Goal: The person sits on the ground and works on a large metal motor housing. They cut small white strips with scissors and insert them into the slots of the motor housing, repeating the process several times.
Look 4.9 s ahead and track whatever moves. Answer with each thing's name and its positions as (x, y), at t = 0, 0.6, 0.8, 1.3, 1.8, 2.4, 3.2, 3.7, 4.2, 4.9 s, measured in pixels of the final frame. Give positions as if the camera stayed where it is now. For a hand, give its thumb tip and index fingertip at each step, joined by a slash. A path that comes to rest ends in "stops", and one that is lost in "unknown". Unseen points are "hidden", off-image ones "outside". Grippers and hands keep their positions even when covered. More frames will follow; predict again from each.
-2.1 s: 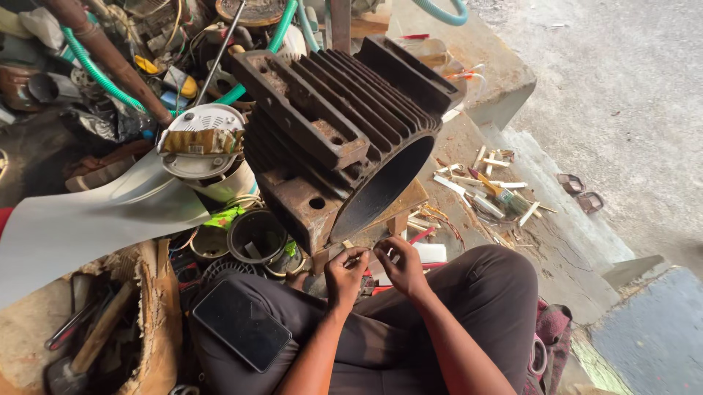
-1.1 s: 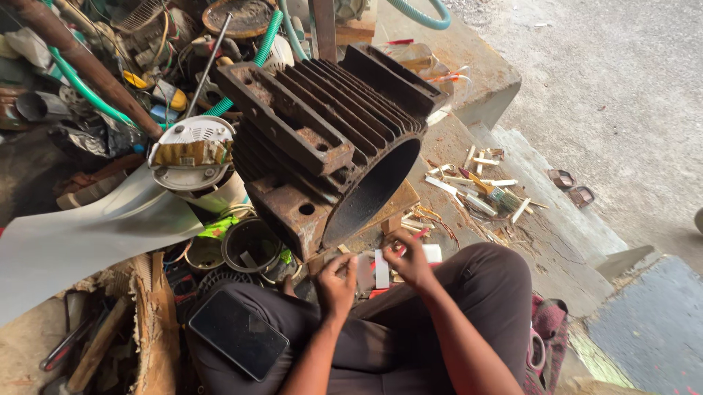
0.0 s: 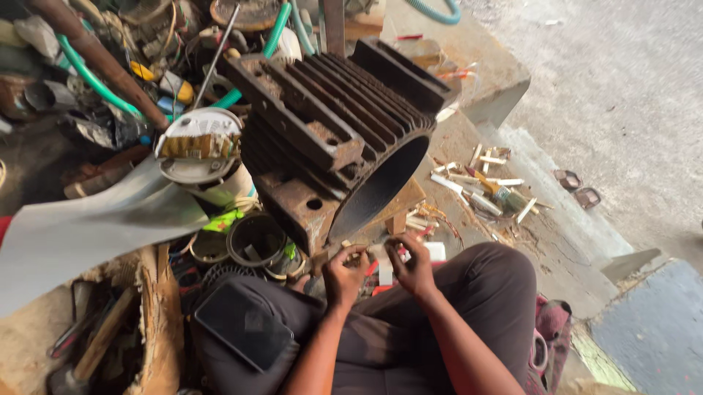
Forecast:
small white insulation strip: (371, 260) (369, 264) (370, 263) (370, 262) (367, 266) (358, 263) (365, 262) (352, 257) (368, 261) (376, 244)
left hand: (364, 256)/(362, 249) (366, 252)/(363, 249) (365, 252)/(362, 249) (364, 253)/(361, 251) (365, 254)/(363, 253) (351, 254)/(348, 250) (360, 257)/(357, 251) (348, 249)/(348, 245) (365, 253)/(365, 250) (358, 254)/(358, 255)
right hand: (388, 247)/(390, 242) (373, 254)/(375, 250) (373, 254)/(375, 251) (380, 252)/(381, 245) (370, 255)/(372, 253) (381, 251)/(381, 248) (368, 258)/(366, 254) (387, 248)/(386, 245) (372, 253)/(374, 250) (391, 239)/(392, 234)

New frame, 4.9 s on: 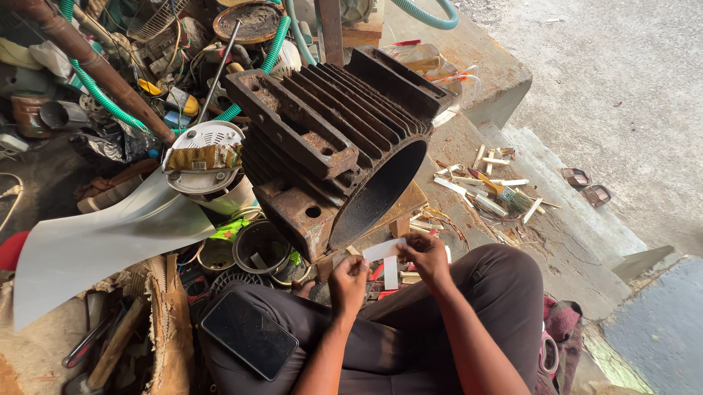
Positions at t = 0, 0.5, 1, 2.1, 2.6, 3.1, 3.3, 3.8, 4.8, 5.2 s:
small white insulation strip: (383, 250) (380, 248) (378, 274) (378, 279) (383, 280) (385, 282) (381, 281) (377, 277) (379, 280) (377, 283)
right hand: (398, 245)/(399, 240) (397, 242)/(398, 237) (386, 262)/(384, 251) (379, 262)/(375, 257) stops

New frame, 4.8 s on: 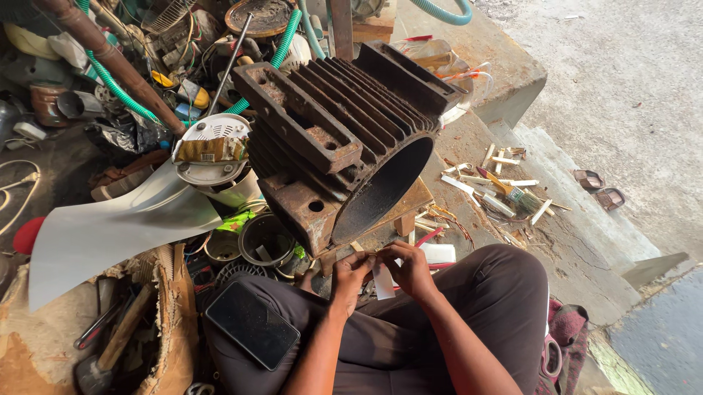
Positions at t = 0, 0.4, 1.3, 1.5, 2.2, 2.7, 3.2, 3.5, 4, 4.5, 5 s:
small white insulation strip: (382, 279) (380, 281) (377, 271) (377, 270) (377, 271) (376, 272) (374, 271) (376, 269) (374, 270) (376, 270) (359, 266)
left hand: (373, 257)/(377, 255) (374, 258)/(378, 256) (372, 254)/(372, 252) (371, 254)/(373, 252) (371, 255)/(370, 256) (369, 255)/(369, 255) (367, 253)/(367, 255) (371, 255)/(370, 254) (369, 254)/(367, 254) (366, 258)/(366, 249) (356, 257)/(354, 251)
right hand: (383, 259)/(381, 255) (382, 261)/(382, 259) (380, 255)/(382, 257) (379, 253)/(381, 256) (376, 256)/(379, 254) (374, 255)/(377, 253) (374, 255)/(376, 254) (377, 253)/(378, 251) (377, 257)/(377, 253) (375, 253)/(382, 254) (394, 241)/(394, 237)

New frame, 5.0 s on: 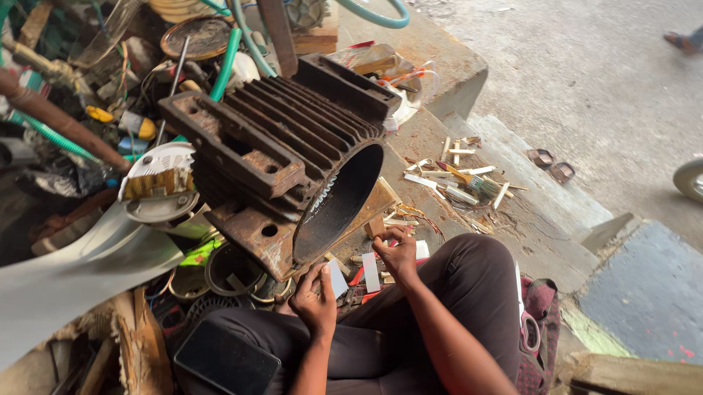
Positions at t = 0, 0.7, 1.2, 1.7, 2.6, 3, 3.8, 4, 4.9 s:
small white insulation strip: (336, 279) (349, 272) (348, 269) (360, 258) (351, 272) (335, 268) (349, 268) (330, 269) (356, 272)
left hand: (331, 270)/(329, 264) (342, 265)/(338, 256) (345, 266)/(344, 259) (346, 262)/(348, 255) (343, 263)/(343, 262) (330, 264)/(327, 260) (343, 267)/(339, 262) (337, 266)/(333, 261) (349, 262)/(346, 260)
right hand: (368, 247)/(367, 243) (348, 262)/(350, 259) (350, 264)/(345, 259) (366, 249)/(368, 249) (351, 263)/(354, 258) (370, 248)/(370, 248) (357, 263)/(352, 259) (366, 259)/(363, 251) (361, 260)/(361, 258)

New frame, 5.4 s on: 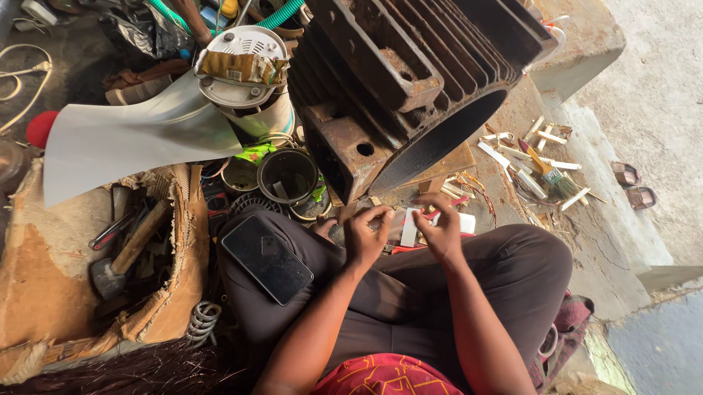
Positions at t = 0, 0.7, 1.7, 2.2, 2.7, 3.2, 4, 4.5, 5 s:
small white insulation strip: (394, 223) (400, 221) (404, 216) (400, 214) (398, 221) (394, 235) (385, 230) (438, 118) (436, 108)
left hand: (390, 211)/(389, 209) (397, 212)/(396, 208) (400, 212)/(399, 207) (393, 211)/(397, 202) (391, 220)/(388, 216) (393, 235)/(391, 235) (384, 219)/(374, 220) (383, 150)/(359, 99) (473, 60)/(472, 35)
right hand: (416, 214)/(417, 205) (405, 212)/(407, 208) (408, 212)/(411, 210) (408, 215)/(412, 209) (403, 232)/(406, 213) (407, 256)/(406, 228) (386, 244)/(387, 224) (435, 133)/(445, 113) (436, 123)/(434, 104)

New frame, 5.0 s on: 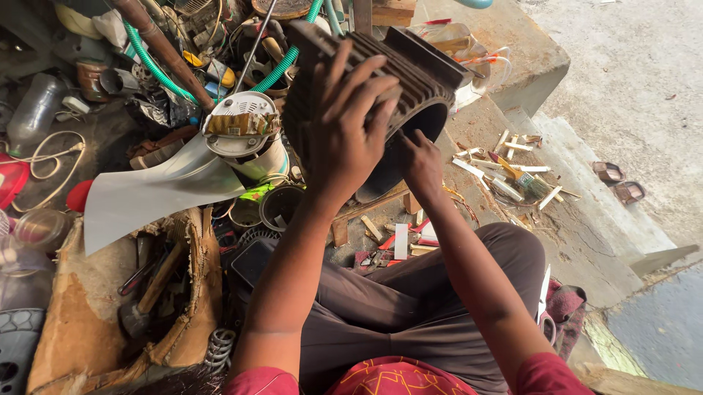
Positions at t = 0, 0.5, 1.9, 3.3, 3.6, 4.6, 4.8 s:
rusty finned motor housing: (371, 108) (373, 103) (373, 116) (336, 120) (329, 113) stops
small white insulation strip: (400, 136) (413, 136) hidden hidden (392, 123) stops
left hand: (395, 98)/(391, 82) (413, 93)/(398, 73) (294, 100)/(294, 97) (283, 122)/(302, 124) (283, 124)/(301, 126) (279, 125)/(294, 128) (279, 125)/(294, 128)
right hand: (402, 148)/(397, 133) (412, 157)/(407, 136) (408, 157)/(405, 144) (397, 132)/(395, 123) stops

